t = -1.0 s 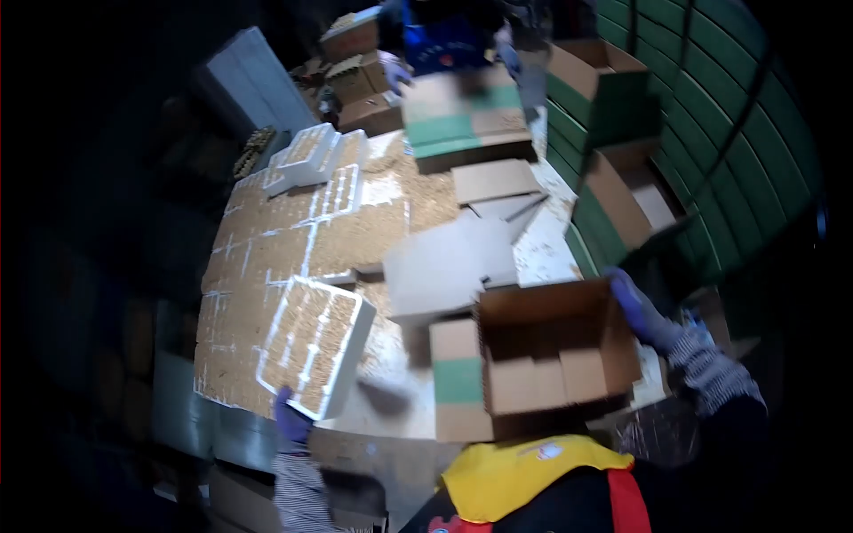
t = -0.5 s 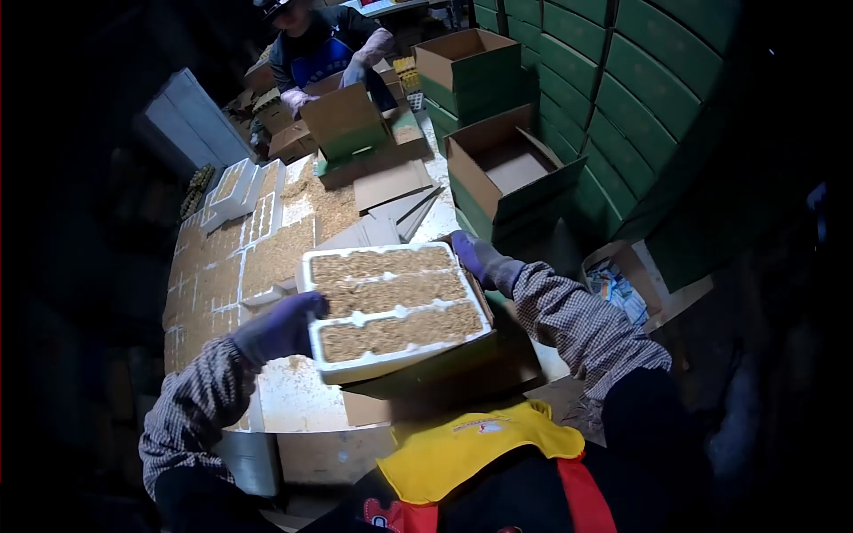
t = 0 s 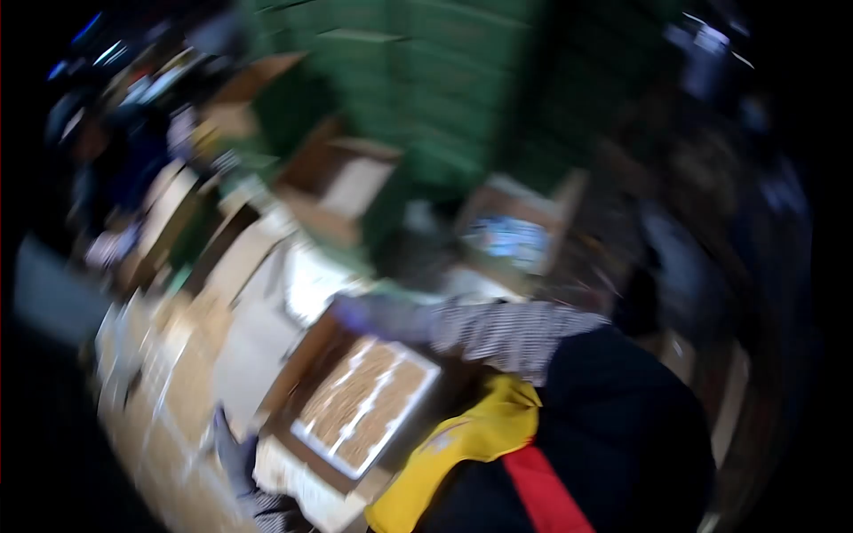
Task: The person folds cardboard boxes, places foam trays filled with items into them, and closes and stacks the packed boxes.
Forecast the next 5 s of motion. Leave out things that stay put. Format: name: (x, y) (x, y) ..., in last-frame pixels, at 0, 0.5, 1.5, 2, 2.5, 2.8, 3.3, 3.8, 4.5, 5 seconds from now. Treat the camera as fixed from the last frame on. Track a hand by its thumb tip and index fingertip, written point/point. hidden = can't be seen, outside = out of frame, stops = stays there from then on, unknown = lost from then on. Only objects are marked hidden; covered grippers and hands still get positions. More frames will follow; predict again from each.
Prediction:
green and brown cardboard box: (355, 404) (351, 395) (351, 395) (316, 355) (340, 154) (338, 147) stops
green and brown cardboard box: (385, 393) (385, 393) (385, 393) (385, 393) (385, 393) (378, 375) (348, 412) (355, 407) (371, 382) (362, 370)
cardboard liner sheet: (251, 362) (218, 410) (354, 409) (342, 263) (343, 148) (342, 141) stops
stack of grey cardboard sheets: (260, 346) (260, 346) (260, 346) (260, 346) (260, 346) (260, 346) (260, 346) (260, 346) (260, 346) (234, 347)
left hand: (257, 432)/(241, 414) (217, 447)/(211, 447) (289, 469)/(277, 452) (280, 409)/(284, 393) (327, 164)/(313, 179) (371, 461)/(341, 414) (286, 470)/(259, 436) (385, 491)/(365, 465) (276, 394)/(289, 380) (246, 381)/(226, 364)
right hand: (343, 314)/(337, 307) (488, 225)/(501, 225) (394, 332)/(359, 300) (419, 204)/(412, 193) (408, 163)/(406, 146) (451, 310)/(426, 278) (409, 328)/(370, 339) (397, 353)/(360, 344) (379, 282)/(366, 291) (365, 311)/(351, 283)

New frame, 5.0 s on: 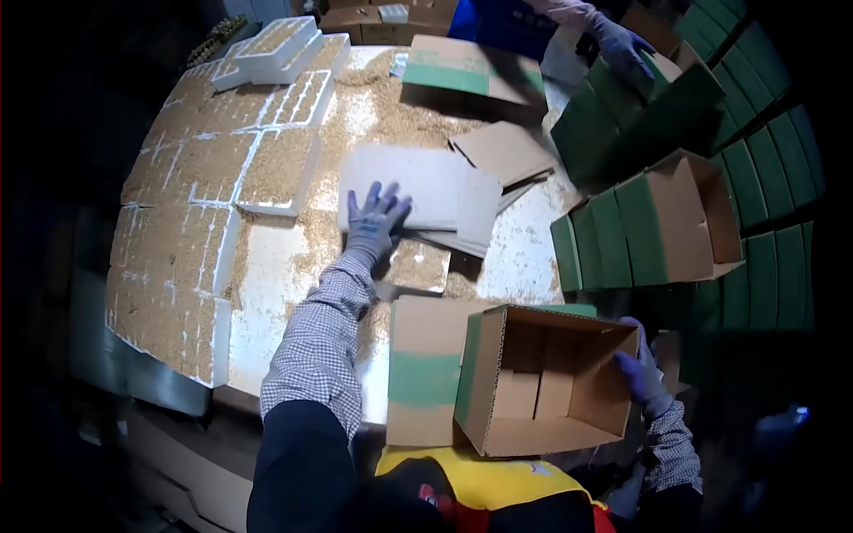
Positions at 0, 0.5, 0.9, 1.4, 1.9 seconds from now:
green and brown cardboard box: (546, 380) (547, 382) (552, 378) (557, 391) (527, 377)
white foam tray filled with husks: (416, 266) (384, 247) (376, 233) (542, 411) (552, 392)
stack of grey cardboard sheets: (418, 197) (441, 178) stops
left hand: (396, 239)/(401, 203) (368, 256)/(367, 258) (336, 244)/(348, 237) (325, 393)/(350, 380) (480, 374)/(439, 347)
right hand: (619, 357)/(623, 321) (621, 355)/(626, 321) (625, 355)/(628, 323) (607, 295)/(587, 287) (605, 311)/(594, 300)

